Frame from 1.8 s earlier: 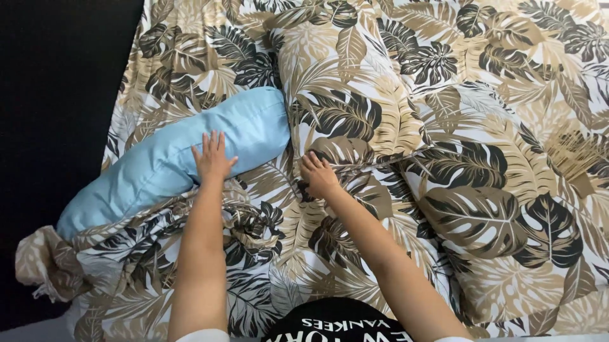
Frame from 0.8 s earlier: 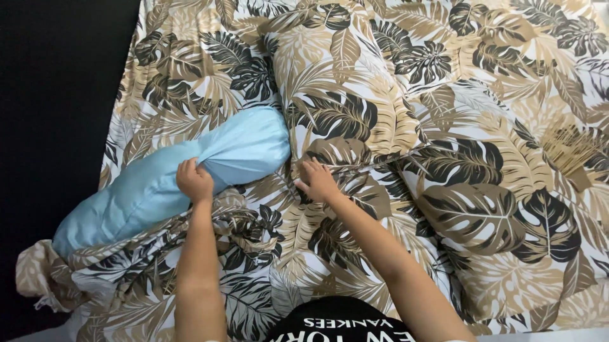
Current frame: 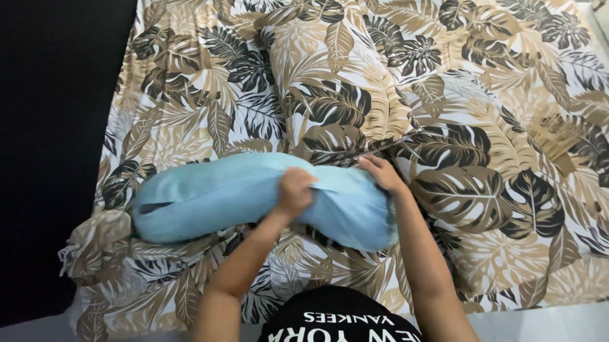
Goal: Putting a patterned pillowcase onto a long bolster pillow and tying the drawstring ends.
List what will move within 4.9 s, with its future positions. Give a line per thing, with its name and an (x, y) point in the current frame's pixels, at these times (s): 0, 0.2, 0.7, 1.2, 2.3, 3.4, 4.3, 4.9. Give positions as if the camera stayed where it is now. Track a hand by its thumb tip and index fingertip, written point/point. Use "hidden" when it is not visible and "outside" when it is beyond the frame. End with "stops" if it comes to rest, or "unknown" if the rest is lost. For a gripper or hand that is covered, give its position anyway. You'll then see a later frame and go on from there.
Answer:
light blue bolster pillow: (266, 192) (331, 204) (338, 228) (349, 236) (374, 254) (366, 256) stops
leaf-patterned bolster pillowcase: (162, 255) (162, 255) (162, 255) (162, 255) (171, 256) (195, 212) (202, 212) (201, 209)
left hand: (308, 181)/(316, 183) (389, 218)/(390, 223) (275, 168)/(258, 158) (251, 170)/(228, 170) (256, 221)/(252, 203) (272, 148)/(260, 139) (285, 164)/(286, 169) (288, 188)/(289, 191)
right hand: (354, 156)/(357, 158) (357, 166)/(358, 170) (315, 199)/(328, 183) (315, 212)/(330, 198) (296, 229)/(305, 187) (312, 153)/(315, 157) (330, 138)/(328, 116) (316, 161)/(310, 150)

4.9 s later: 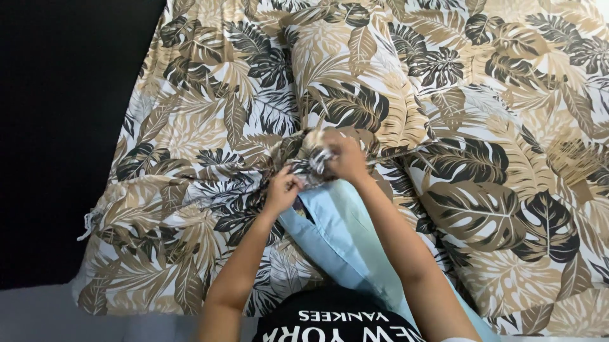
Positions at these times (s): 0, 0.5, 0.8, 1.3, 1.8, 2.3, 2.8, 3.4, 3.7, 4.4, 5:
leaf-patterned bolster pillowcase: (221, 190) (270, 179) (296, 183) (295, 115) (295, 134) (292, 135) (279, 120) (277, 139) (276, 137) (273, 144) (274, 146)
left hand: (301, 183)/(302, 187) (230, 181)/(249, 193) (257, 188)/(252, 182) (267, 109)/(261, 127) (297, 176)/(296, 175) (257, 142)/(264, 141) (251, 162)/(262, 156) (264, 175)/(265, 182) (263, 184)/(268, 184) (270, 189)/(276, 187) (279, 181)/(279, 195)
right hand: (331, 159)/(327, 148) (371, 145)/(369, 137) (387, 154)/(386, 144) (354, 146)/(349, 134) (328, 162)/(323, 161) (343, 147)/(345, 158) (335, 143)/(331, 146) (330, 159)/(327, 164) (322, 153)/(318, 153) (315, 161)/(315, 162) (323, 168)/(322, 170)

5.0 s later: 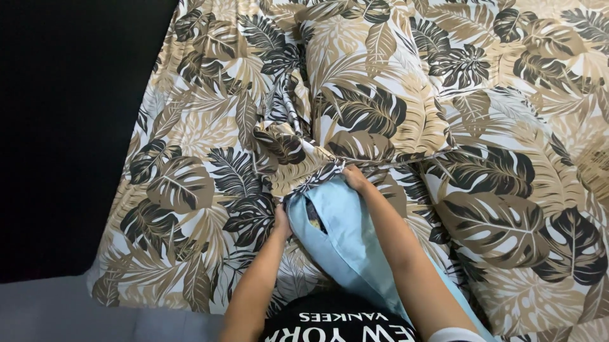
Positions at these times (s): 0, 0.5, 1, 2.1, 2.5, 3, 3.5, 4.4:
light blue bolster pillow: (377, 266) (376, 265) (378, 264) (376, 245) (379, 244) (387, 245) (383, 245) (374, 238)
leaf-patterned bolster pillowcase: (290, 148) (294, 152) (296, 149) (305, 115) (304, 128) (300, 128) (299, 130) (294, 119)
left hand: (294, 184)/(293, 198) (302, 195)/(307, 196) (297, 193)/(299, 195) (281, 138)/(274, 133) (283, 173)/(287, 171) (292, 178)/(289, 163) (283, 184)/(279, 169) (278, 172)/(271, 167)
right hand: (339, 171)/(337, 173) (357, 167)/(361, 174) (354, 177)/(361, 182) (340, 142)/(352, 131) (335, 149)/(346, 137) (293, 209)/(315, 152) (312, 191)/(318, 156) (329, 162)/(336, 141)

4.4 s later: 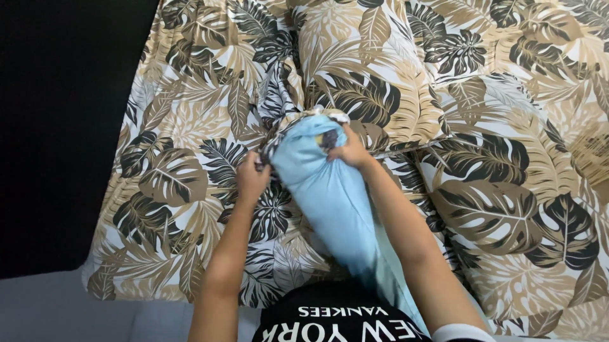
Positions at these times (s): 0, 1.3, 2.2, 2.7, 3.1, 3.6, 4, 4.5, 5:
light blue bolster pillow: (365, 233) (369, 238) (370, 238) (371, 239) (369, 241) (371, 247) stops
leaf-patterned bolster pillowcase: (284, 112) (296, 127) (297, 128) (295, 123) (294, 126) (295, 147) (284, 138) (303, 149) (301, 145)
left hand: (270, 166)/(262, 162) (269, 166)/(259, 162) (296, 184)/(290, 190) (302, 156)/(297, 148) (301, 158)/(304, 153) (327, 204)/(327, 204) (313, 164)/(301, 156) (359, 191)/(358, 193) (320, 192)/(319, 185)
right hand: (320, 156)/(328, 133) (327, 159)/(337, 134) (324, 152)/(338, 140) (338, 183)/(349, 147) (338, 197)/(351, 174) (346, 190)/(354, 185) (342, 178)/(347, 180) (353, 187)/(358, 186) (350, 180)/(354, 182)

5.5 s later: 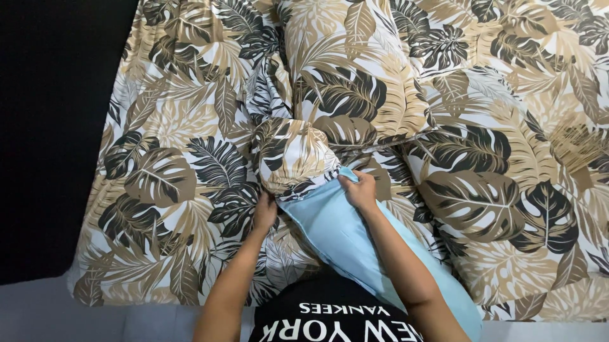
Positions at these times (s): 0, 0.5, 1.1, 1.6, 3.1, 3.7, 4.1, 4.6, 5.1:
light blue bolster pillow: (360, 242) (362, 235) (374, 237) (375, 232) (375, 233) (369, 239) (368, 239) (368, 228) (357, 204)
leaf-patterned bolster pillowcase: (287, 143) (292, 142) (294, 141) (300, 138) (280, 149) (274, 154) (275, 153) (277, 142) (275, 105)
left hand: (275, 200)/(268, 192) (289, 201)/(287, 188) (282, 193)/(276, 179) (288, 183)/(290, 184) (324, 198)/(322, 193) (288, 221)/(284, 225) (284, 203)/(288, 204) (281, 187)/(270, 184) (279, 168)/(279, 174)
right hand: (339, 176)/(341, 177) (352, 168)/(369, 155) (310, 237)/(321, 196) (333, 215)/(331, 188) (314, 210)/(312, 202) (319, 244)/(321, 201) (317, 255)/(323, 198) (344, 198)/(343, 187) (349, 157)/(359, 157)

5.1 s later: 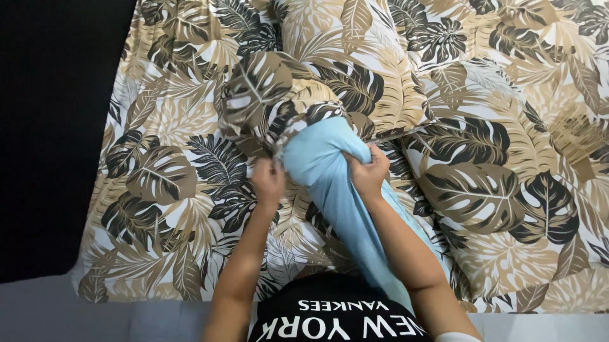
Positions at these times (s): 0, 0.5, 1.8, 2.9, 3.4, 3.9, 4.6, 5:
light blue bolster pillow: (354, 198) (351, 195) (336, 205) (332, 204) (332, 205) (338, 200) (340, 200) (335, 205)
leaf-patterned bolster pillowcase: (271, 100) (269, 113) (253, 130) (247, 138) (253, 147) (259, 144) (261, 143) (253, 145)
left hand: (277, 163)/(276, 169) (309, 178)/(300, 181) (294, 165)/(292, 155) (283, 171)/(280, 176) (299, 184)/(297, 192) (317, 159)/(314, 157) (332, 135)/(324, 138) (330, 153)/(313, 151)
right hand: (346, 151)/(356, 151) (332, 151)/(334, 153) (328, 172)/(337, 169) (310, 196)/(319, 182) (314, 213)/(320, 178) (370, 160)/(372, 160) (351, 166)/(360, 174) (342, 192)/(348, 190)

